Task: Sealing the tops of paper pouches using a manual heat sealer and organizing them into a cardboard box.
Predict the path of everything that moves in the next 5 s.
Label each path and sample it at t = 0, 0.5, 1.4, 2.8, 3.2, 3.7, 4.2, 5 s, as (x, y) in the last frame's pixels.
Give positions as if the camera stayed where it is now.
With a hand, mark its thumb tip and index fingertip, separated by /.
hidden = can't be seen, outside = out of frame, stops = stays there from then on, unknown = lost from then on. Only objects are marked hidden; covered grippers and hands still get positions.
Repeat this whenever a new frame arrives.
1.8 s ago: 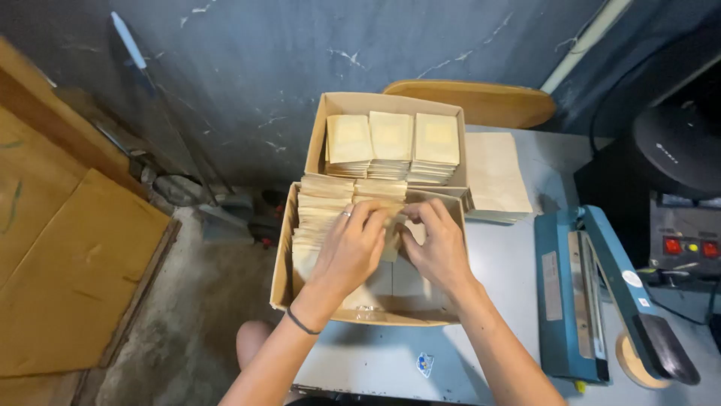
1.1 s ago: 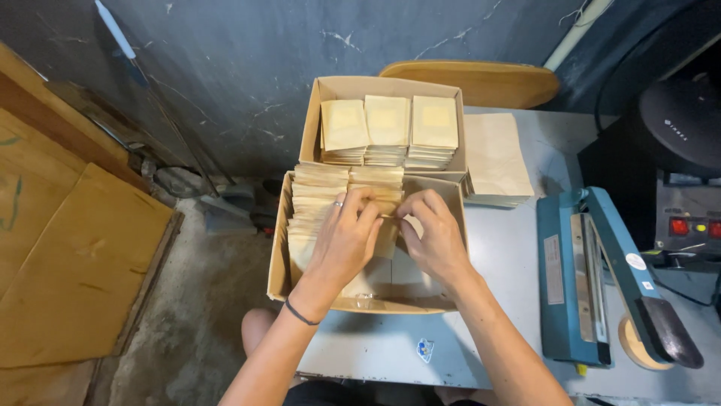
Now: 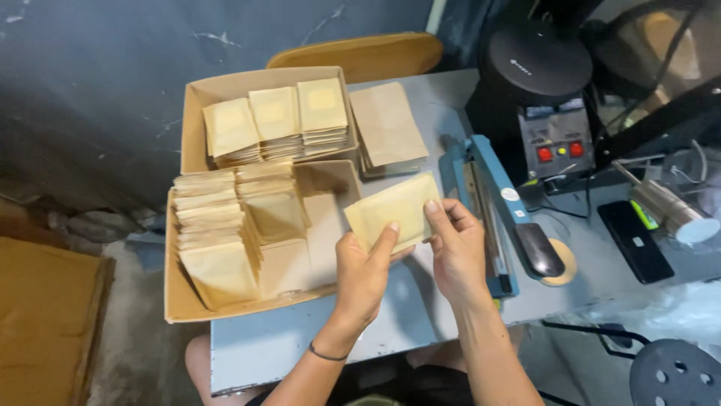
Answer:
tan paper pouch: (393, 214) (429, 240) (441, 226) (451, 220) stops
left hand: (398, 222)/(396, 213) (438, 251)/(441, 236) (422, 223)/(425, 219) (421, 217)/(430, 216) (442, 225)/(445, 217) (444, 227)/(448, 224) stops
right hand: (427, 202)/(423, 206) (461, 209)/(459, 223) (476, 252)/(481, 247) (469, 222)/(456, 224) (518, 287)/(503, 292) (533, 275)/(522, 294) (558, 280)/(552, 257) (522, 283)/(522, 279)

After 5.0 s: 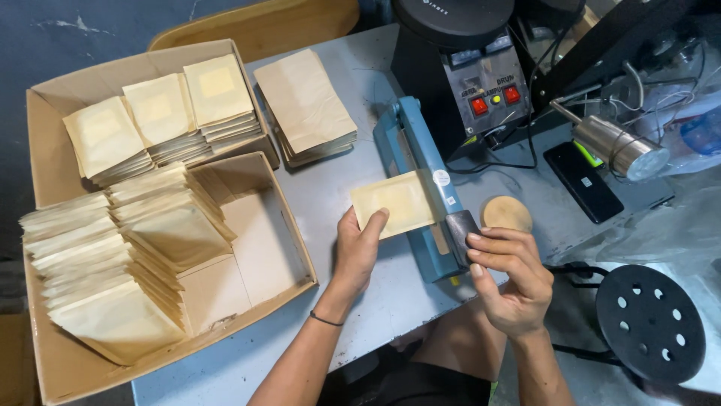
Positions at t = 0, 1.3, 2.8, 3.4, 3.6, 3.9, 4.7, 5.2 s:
tan paper pouch: (394, 204) (395, 204) (396, 206) (400, 208) (398, 214) (407, 232) (400, 220) (396, 213)
blue heat sealer with lever: (428, 187) (432, 185) (435, 185) (443, 179) (434, 179) stops
left hand: (384, 211)/(390, 202) (384, 211)/(388, 202) (341, 197)/(365, 206) (382, 212)/(375, 197) (387, 226)/(380, 206) (397, 238)/(386, 233) (383, 218)/(384, 206) (382, 210)/(382, 200)
right hand: (473, 261)/(472, 256) (476, 261)/(473, 257) (507, 265)/(471, 255) (525, 260)/(498, 227) (506, 248)/(505, 240) (442, 270)/(432, 259) (447, 224)/(425, 253) (492, 248)/(489, 238)

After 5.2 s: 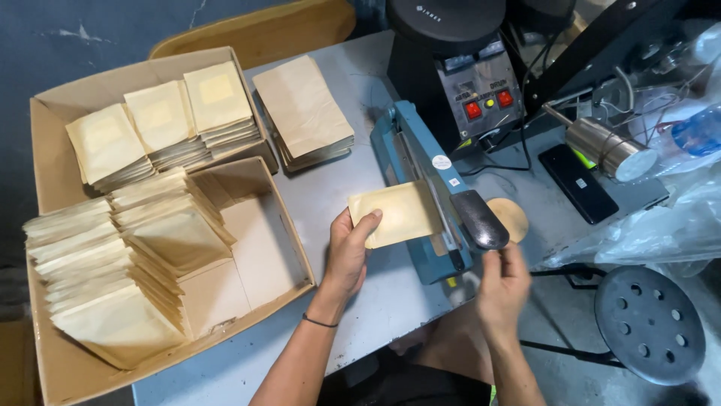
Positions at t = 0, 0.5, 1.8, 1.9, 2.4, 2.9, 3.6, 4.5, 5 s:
tan paper pouch: (394, 214) (396, 212) (396, 214) (395, 213) (393, 213) (394, 215) (394, 216) (426, 288) (373, 281)
left hand: (381, 212)/(380, 202) (383, 210)/(382, 202) (384, 213)/(384, 204) (384, 212)/(384, 203) (376, 209)/(381, 207) (325, 206)/(354, 187) (374, 213)/(356, 191) (431, 270)/(420, 255) (371, 305)/(355, 308)
right hand: (489, 248)/(486, 238) (490, 250)/(467, 262) (475, 247)/(475, 244) (472, 250)/(472, 247) (472, 253)/(471, 248) (503, 261)/(472, 251) (510, 262)/(473, 246) (440, 304)/(443, 300) (394, 286)/(399, 289)

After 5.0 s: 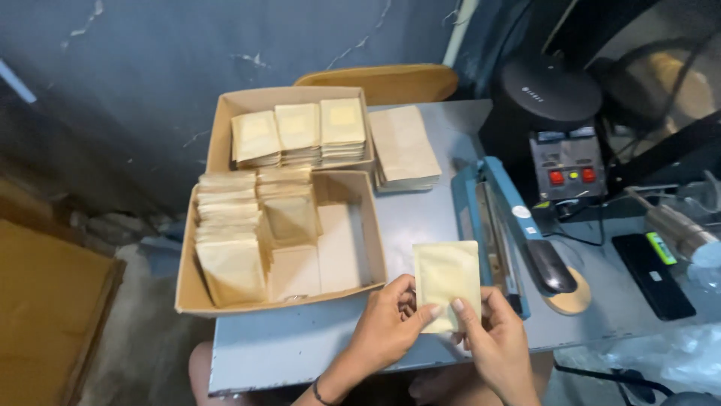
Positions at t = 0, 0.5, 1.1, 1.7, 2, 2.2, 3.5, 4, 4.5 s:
tan paper pouch: (447, 285) (404, 238) (393, 232) stops
tan paper pouch: (290, 219) (290, 219) (290, 219) (290, 219) (290, 219) (294, 218) (311, 210) (389, 235) (430, 234)
left hand: (438, 308)/(424, 306) (366, 290)/(364, 280) (339, 261)/(332, 253) (320, 255)/(311, 234) (290, 229)/(286, 212) (277, 218)/(282, 195) (293, 207)/(286, 193) (369, 255)/(380, 251) (429, 239)/(423, 229)
right hand: (458, 301)/(461, 307) (414, 249)/(412, 248) (402, 256)/(401, 242) (334, 223)/(329, 219) (316, 225)/(315, 219) (314, 227)/(317, 218) (342, 212)/(345, 211) (414, 232)/(407, 236) (467, 238)/(459, 244)

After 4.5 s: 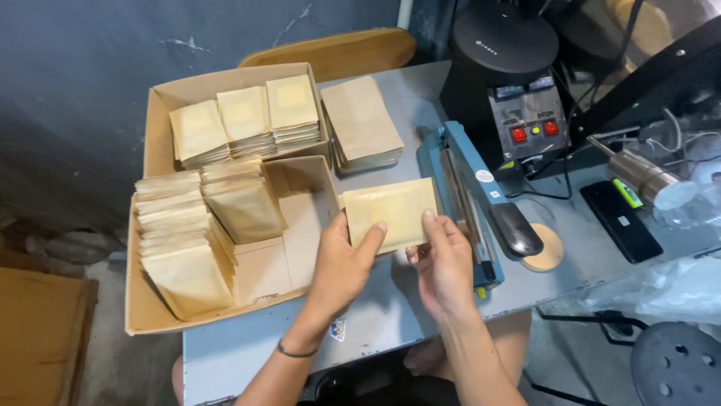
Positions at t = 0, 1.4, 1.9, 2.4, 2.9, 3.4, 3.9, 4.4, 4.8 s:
tan paper pouch: (390, 215) (429, 207) (430, 209) (429, 211) (429, 212) (429, 211) (427, 212) (433, 212) (433, 212)
left hand: (385, 222)/(380, 211) (417, 209)/(416, 198) (417, 212)/(417, 203) (418, 213)/(417, 201) (418, 212)/(417, 204) (418, 213)/(417, 201) (387, 212)/(384, 199) (386, 212)/(411, 196) (392, 212)/(406, 196)
right hand: (427, 214)/(420, 222) (525, 266)/(513, 254) (512, 268)/(509, 290) (578, 251)/(565, 225) (501, 259)/(512, 249) (492, 267)/(500, 264) (514, 270)/(498, 262) (529, 279)/(496, 264) (528, 277)/(498, 263)

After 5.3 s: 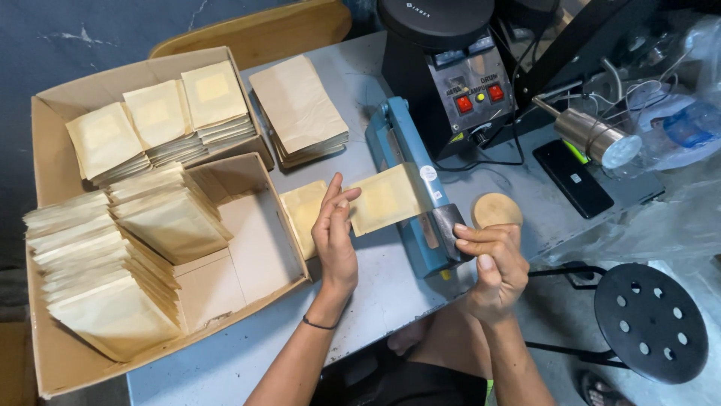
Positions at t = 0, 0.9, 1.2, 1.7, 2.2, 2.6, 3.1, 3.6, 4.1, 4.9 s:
tan paper pouch: (385, 198) (385, 198) (385, 198) (392, 209) (420, 251) (418, 284) (399, 280) (387, 277) (373, 274) (306, 215)
left hand: (344, 206)/(360, 192) (326, 211)/(337, 181) (328, 211)/(335, 184) (370, 206)/(346, 185) (391, 231)/(386, 228) (427, 258)/(421, 263) (377, 231)/(386, 255) (368, 268)/(384, 267) (365, 270)/(371, 255) (230, 272)/(235, 279)
right hand: (484, 258)/(455, 245) (490, 262)/(455, 246) (490, 259)/(456, 245) (480, 266)/(490, 221) (450, 259)/(448, 270) (438, 269)/(436, 273) (412, 274)/(415, 268) (411, 289)/(407, 286) (440, 281)/(428, 270) (320, 207)/(323, 208)

